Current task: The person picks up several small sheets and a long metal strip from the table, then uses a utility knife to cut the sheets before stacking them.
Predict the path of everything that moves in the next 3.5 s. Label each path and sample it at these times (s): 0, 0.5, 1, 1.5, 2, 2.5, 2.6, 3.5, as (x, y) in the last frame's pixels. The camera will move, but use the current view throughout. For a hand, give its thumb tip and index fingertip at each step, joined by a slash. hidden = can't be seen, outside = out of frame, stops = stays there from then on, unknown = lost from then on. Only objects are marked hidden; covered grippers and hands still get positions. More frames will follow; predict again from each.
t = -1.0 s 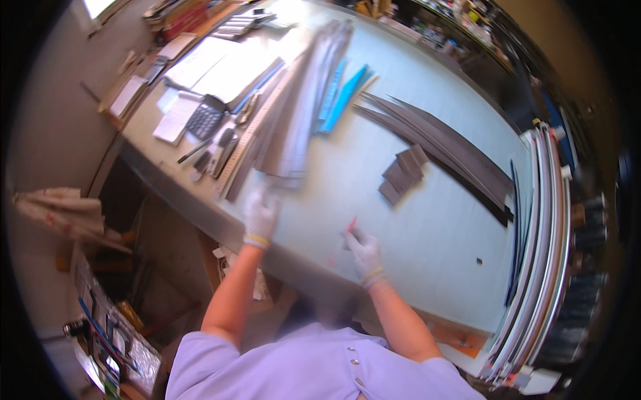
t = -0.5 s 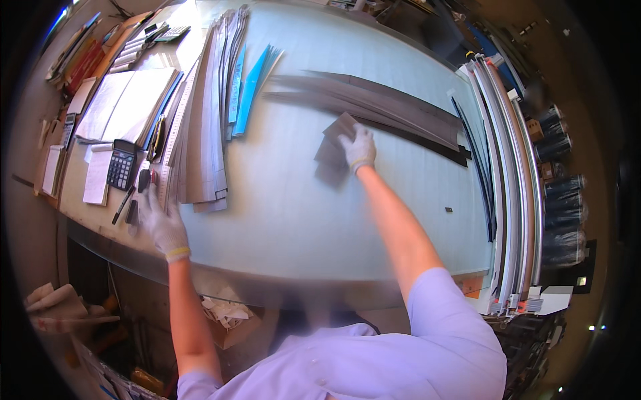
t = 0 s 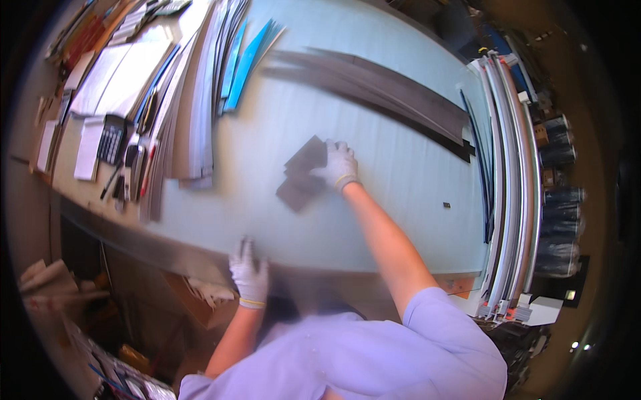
stack of small dark sheets: (304, 174) (232, 283) (241, 276) (254, 272) (267, 298) outside outside outside
left hand: (263, 260)/(246, 240) (244, 289)/(236, 279) (246, 268)/(233, 256) (254, 259)/(247, 252) (278, 287)/(267, 276) outside/(282, 388) outside outside
right hand: (314, 172)/(331, 141) (252, 278)/(247, 244) (260, 258)/(260, 221) (269, 235)/(266, 216) (262, 240)/(264, 243) outside outside outside

